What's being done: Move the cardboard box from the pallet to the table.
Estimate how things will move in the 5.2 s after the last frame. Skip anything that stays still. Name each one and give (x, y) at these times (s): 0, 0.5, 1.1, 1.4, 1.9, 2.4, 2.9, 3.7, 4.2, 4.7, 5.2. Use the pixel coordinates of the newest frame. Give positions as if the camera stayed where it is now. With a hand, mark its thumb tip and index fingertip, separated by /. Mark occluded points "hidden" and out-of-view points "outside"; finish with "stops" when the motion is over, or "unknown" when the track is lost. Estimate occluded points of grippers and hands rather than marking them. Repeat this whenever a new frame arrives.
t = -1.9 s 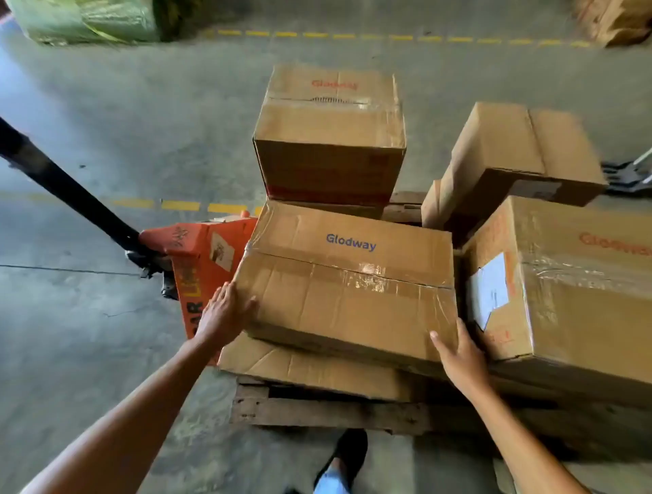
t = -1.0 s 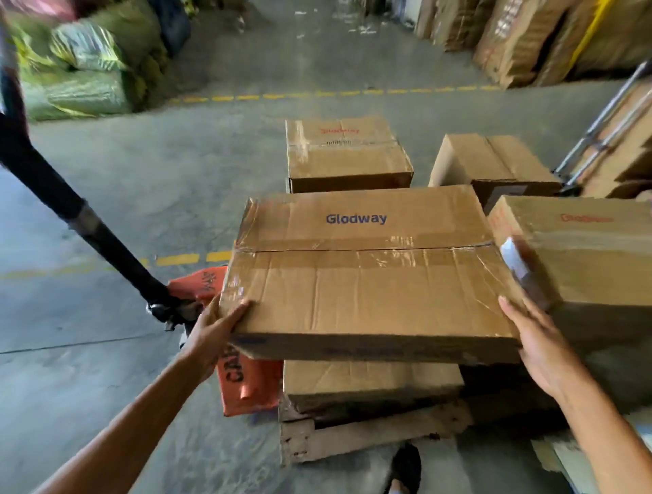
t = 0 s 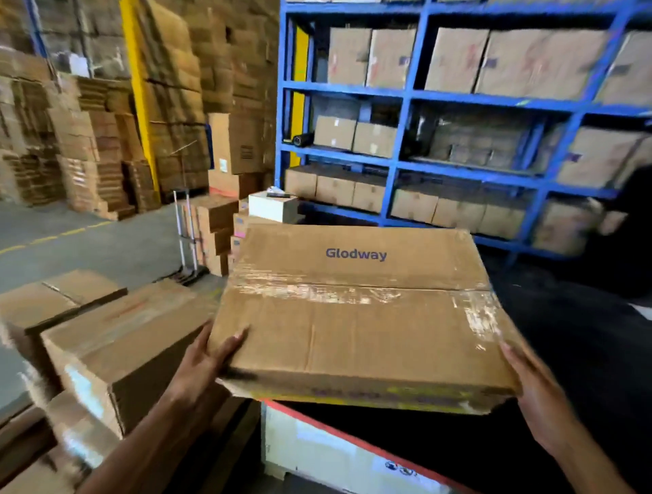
yellow-striped cardboard box: (362, 316) (382, 300) (380, 274) (381, 272) (379, 294) stops
green-striped cardboard box: outside outside outside outside outside outside outside outside outside (60, 402) (467, 287)
left hand: (241, 333)/(231, 312) (318, 280)/(313, 276) (334, 252)/(328, 253) (330, 249)/(321, 250) (250, 327)/(225, 317) outside outside outside unknown
right hand: (504, 339)/(490, 334) (467, 312)/(470, 311) (447, 282)/(451, 284) (446, 277)/(455, 276) (351, 303)/(358, 289) (82, 430)/(87, 404) outside outside outside (334, 355)/(332, 268) (622, 299)/(593, 261)

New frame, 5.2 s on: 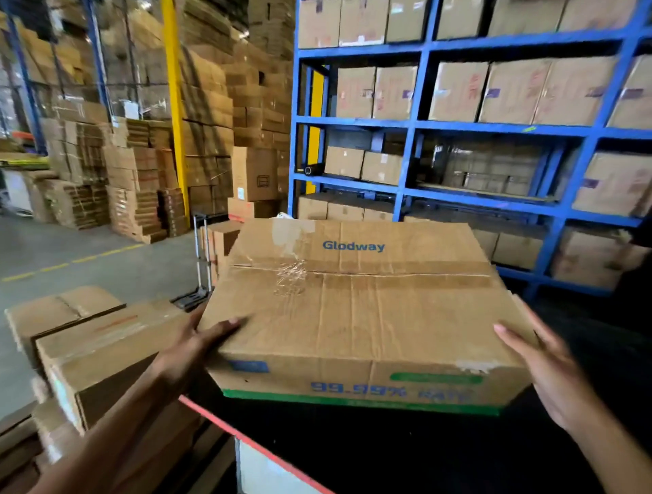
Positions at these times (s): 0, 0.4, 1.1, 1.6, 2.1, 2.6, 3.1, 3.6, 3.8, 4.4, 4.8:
green-striped cardboard box: (362, 311) (376, 259) (373, 266) (372, 264) (374, 269) (374, 290) stops
left hand: (243, 321)/(240, 305) (305, 241)/(300, 235) (318, 231)/(321, 233) (302, 226)/(311, 235) (299, 250)/(305, 259) (254, 288)/(260, 299) outside outside outside outside outside
right hand: (507, 329)/(511, 290) (458, 261)/(474, 246) (432, 254)/(450, 250) (429, 246)/(439, 255) (427, 272)/(424, 281) (374, 322)/(381, 328) (138, 383)/(151, 373) outside outside outside outside

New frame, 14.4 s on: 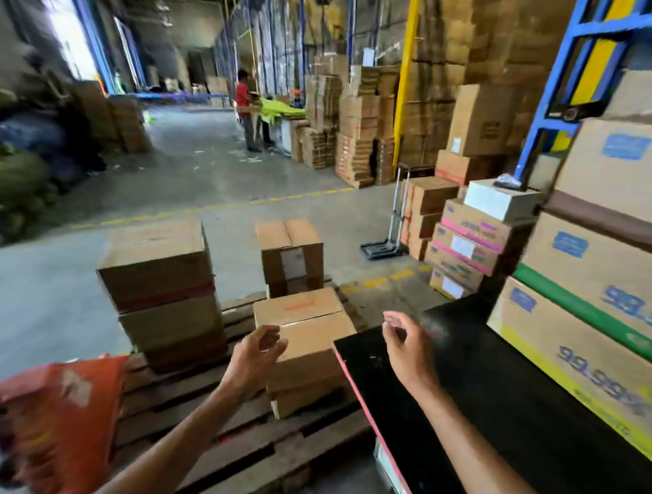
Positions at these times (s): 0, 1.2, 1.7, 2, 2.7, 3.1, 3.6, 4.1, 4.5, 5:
red-striped lubrication cleaner box: (304, 336) (300, 313) (274, 266) (227, 233) (296, 449) hidden hidden hidden hidden hidden
left hand: (287, 343)/(282, 336) (268, 318)/(263, 326) (230, 271)/(226, 266) (177, 243)/(174, 234) (188, 322)/(241, 275) unknown
right hand: (384, 324)/(381, 319) (335, 310)/(347, 314) (314, 250)/(325, 256) (288, 223)/(302, 226) outside unknown

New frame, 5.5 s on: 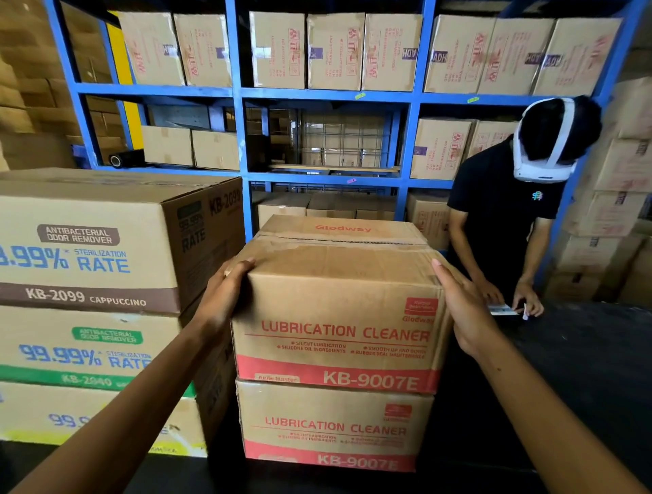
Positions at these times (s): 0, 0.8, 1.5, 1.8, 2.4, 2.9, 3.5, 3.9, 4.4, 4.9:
left hand: (252, 258)/(254, 255) (228, 321)/(255, 338) (239, 329)/(261, 346) (240, 346)/(266, 359) outside unknown
right hand: (431, 261)/(421, 256) (435, 343)/(413, 347) (436, 346)/(419, 350) (425, 361)/(419, 362) outside unknown

